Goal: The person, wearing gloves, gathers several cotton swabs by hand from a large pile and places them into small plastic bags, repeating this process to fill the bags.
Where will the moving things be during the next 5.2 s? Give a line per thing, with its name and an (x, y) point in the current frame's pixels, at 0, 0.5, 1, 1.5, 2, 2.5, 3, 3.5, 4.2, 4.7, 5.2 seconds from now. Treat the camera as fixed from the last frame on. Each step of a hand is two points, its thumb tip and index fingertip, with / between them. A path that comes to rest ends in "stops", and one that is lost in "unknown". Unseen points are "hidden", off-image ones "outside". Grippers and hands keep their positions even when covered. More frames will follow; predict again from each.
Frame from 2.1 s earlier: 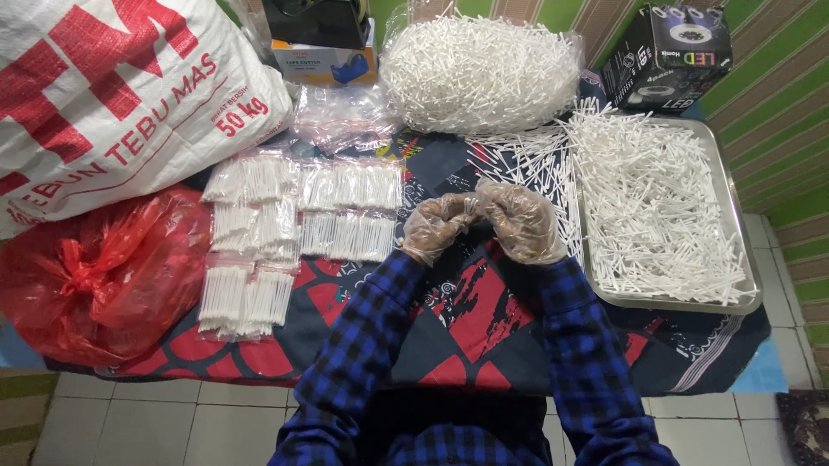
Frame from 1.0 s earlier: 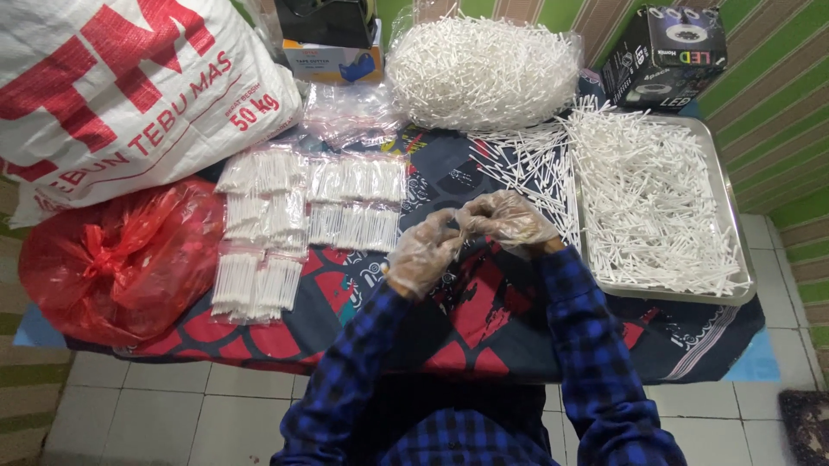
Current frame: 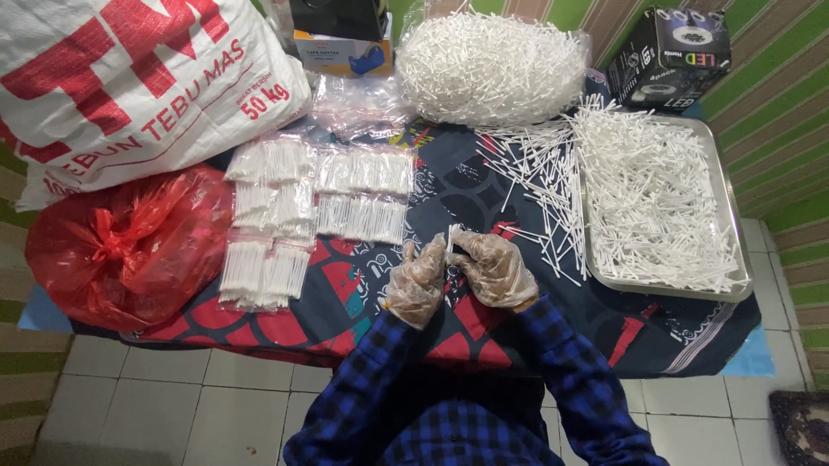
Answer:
small bunch of white cotton swabs: hidden hidden hidden hidden hidden (495, 169) (478, 176) (484, 182) (494, 190) (486, 189) (479, 184)
left hand: (441, 237)/(422, 246) (429, 243)/(433, 241) (445, 248)/(446, 230) (477, 203)/(483, 195) (476, 188)/(482, 182) (496, 179)/(475, 186) (481, 175)/(479, 176) (488, 180)/(487, 176) (495, 199)/(500, 193) (491, 192)/(484, 192) (484, 186)/(485, 177)
right hand: (444, 252)/(448, 230) (445, 250)/(447, 237) (548, 208)/(557, 206) (526, 194)/(536, 192) (538, 171)/(548, 179) (502, 177)/(506, 172) (471, 166)/(476, 179) (489, 182)/(492, 176) (496, 183)/(501, 179) (503, 180)/(505, 172) (502, 172)/(501, 178)

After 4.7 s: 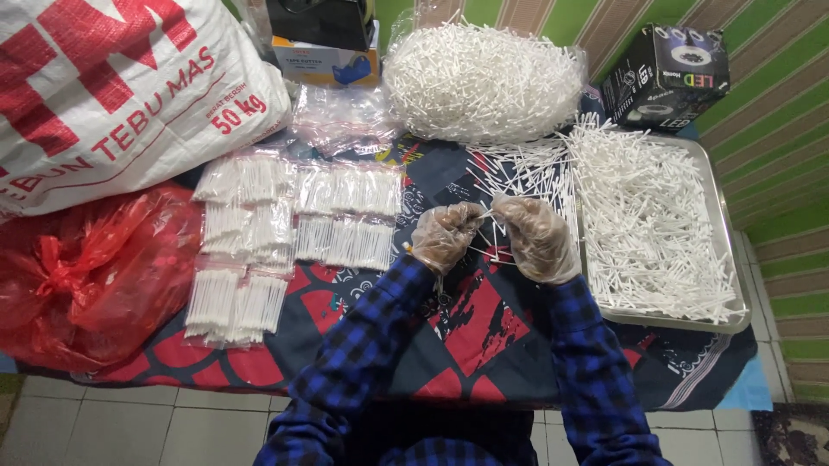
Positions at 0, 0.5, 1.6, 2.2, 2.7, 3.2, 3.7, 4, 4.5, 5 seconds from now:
small bunch of white cotton swabs: (479, 216) (471, 209) (457, 202) (453, 192) (473, 212) (473, 212) (472, 208) (467, 210) stops
left hand: (484, 219)/(477, 217) (477, 212)/(478, 203) (471, 199)/(460, 189) (462, 194)/(458, 186) (477, 218)/(485, 211) (482, 221)/(485, 209) (474, 213)/(478, 200) (474, 210)/(472, 197) (471, 207)/(468, 195) (468, 205)/(464, 191)
right hand: (497, 209)/(500, 201) (495, 198)/(495, 203) (465, 222)/(468, 205) (487, 221)/(487, 215) (488, 207)/(495, 186) (487, 217)/(484, 198) (499, 225)/(497, 215) (506, 222)/(509, 218) (503, 196)/(504, 200) (500, 203)/(500, 197)

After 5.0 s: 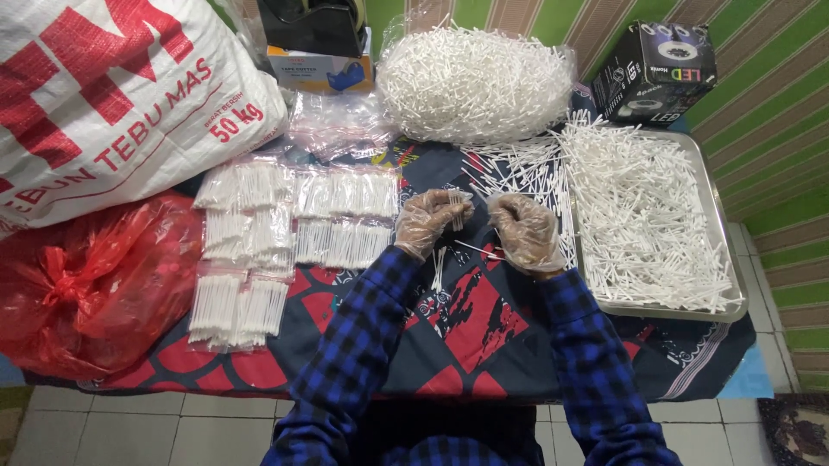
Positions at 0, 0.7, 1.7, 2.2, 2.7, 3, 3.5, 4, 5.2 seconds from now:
small bunch of white cotton swabs: (457, 210) (467, 214) (470, 211) (471, 220) (467, 253) (446, 272) hidden hidden hidden
left hand: (463, 205)/(459, 192) (478, 215)/(474, 201) (467, 220)/(473, 206) (470, 231)/(479, 188) (452, 252)/(460, 206) (435, 285)/(428, 269) (430, 296)/(434, 276) (428, 283)/(436, 260) (462, 212)/(472, 197)
right hand: (494, 201)/(494, 196) (458, 229)/(461, 222) (485, 214)/(476, 191) (471, 216)/(479, 208) (473, 238)/(472, 242) (444, 253)/(444, 252) (455, 257)/(450, 245) (506, 205)/(513, 195) (548, 184)/(555, 184)

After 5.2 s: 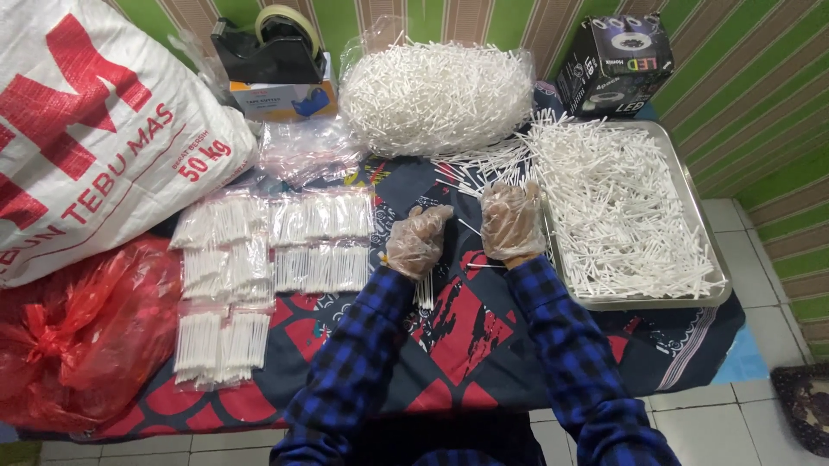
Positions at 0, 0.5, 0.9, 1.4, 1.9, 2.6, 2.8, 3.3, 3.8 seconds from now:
small bunch of white cotton swabs: hidden hidden (452, 191) (432, 205) (453, 221) (452, 216) (444, 214) (434, 206) (451, 218)
left hand: (438, 223)/(446, 207) (440, 223)/(448, 214) (447, 212)/(446, 200) (448, 205)/(449, 205) (460, 227)/(463, 228) (472, 235)/(472, 232) (458, 217)/(459, 213) (442, 204)/(441, 196) (461, 233)/(467, 224)
right hand: (521, 186)/(527, 186) (503, 196)/(506, 190) (475, 198)/(481, 202) (456, 215)/(453, 206) (464, 197)/(464, 186) (457, 210)/(457, 201) (470, 193)/(468, 195) (451, 210)/(452, 207) (465, 195)/(463, 194)

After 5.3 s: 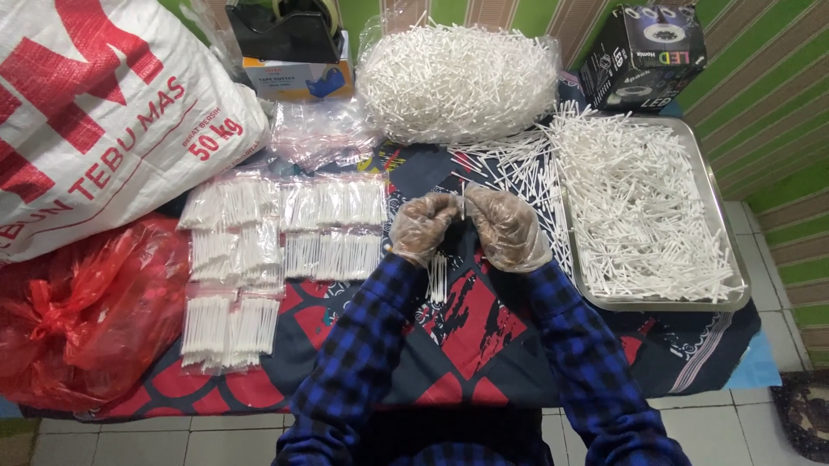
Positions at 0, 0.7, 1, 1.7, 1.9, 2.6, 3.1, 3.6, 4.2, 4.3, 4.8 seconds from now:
small bunch of white cotton swabs: (462, 205) (452, 205) (459, 211) (461, 205) (462, 215) (432, 193) (446, 199) (455, 202) (428, 195) stops
left hand: (460, 208)/(460, 198) (455, 200)/(447, 206) (447, 210)/(457, 211) (466, 212)/(467, 199) (469, 224)/(471, 209) (442, 187)/(434, 178) (457, 198)/(455, 187) (461, 215)/(465, 204) (432, 189)/(435, 182) stops
right hand: (457, 198)/(463, 185) (466, 218)/(468, 210) (471, 212)/(471, 211) (471, 195)/(472, 177) (464, 198)/(476, 177) (463, 204)/(466, 200) (448, 213)/(448, 209) (469, 201)/(464, 184) (478, 184)/(490, 194) (475, 183)/(481, 190) (472, 185)/(479, 178)

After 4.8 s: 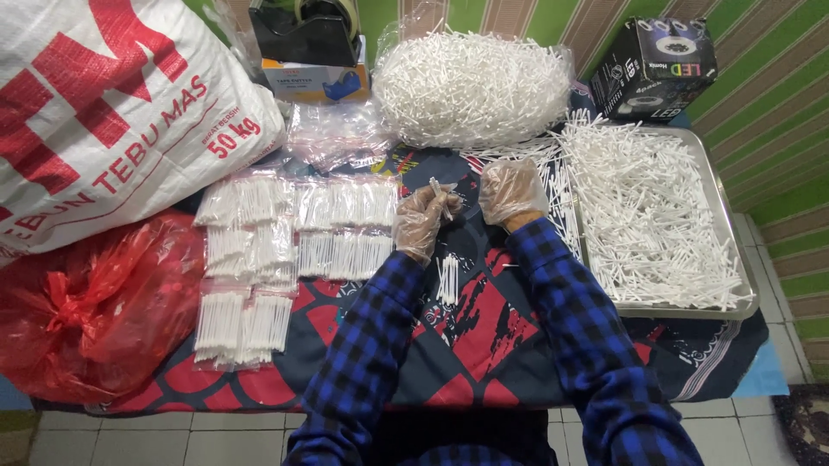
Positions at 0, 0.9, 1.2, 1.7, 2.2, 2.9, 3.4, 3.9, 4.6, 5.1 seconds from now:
small bunch of white cotton swabs: (442, 198) (465, 206) (470, 209) (468, 209) (471, 220) (465, 280) hidden hidden hidden hidden
left hand: (447, 192)/(449, 187) (462, 206)/(464, 201) (466, 218)/(472, 210) (467, 220)/(474, 211) (481, 227)/(479, 180) (441, 250)/(456, 235) (432, 283)/(439, 258) (436, 294)/(441, 263) (490, 204)/(468, 206) (483, 200)/(471, 202)
right hand: (485, 188)/(492, 182) (473, 206)/(475, 195) (478, 209)/(469, 190) (474, 213)/(467, 192) (468, 214)/(474, 205) (462, 264)/(463, 267) (463, 267)/(462, 249) (469, 274)/(468, 263) (518, 223)/(532, 226) (508, 210)/(519, 206)

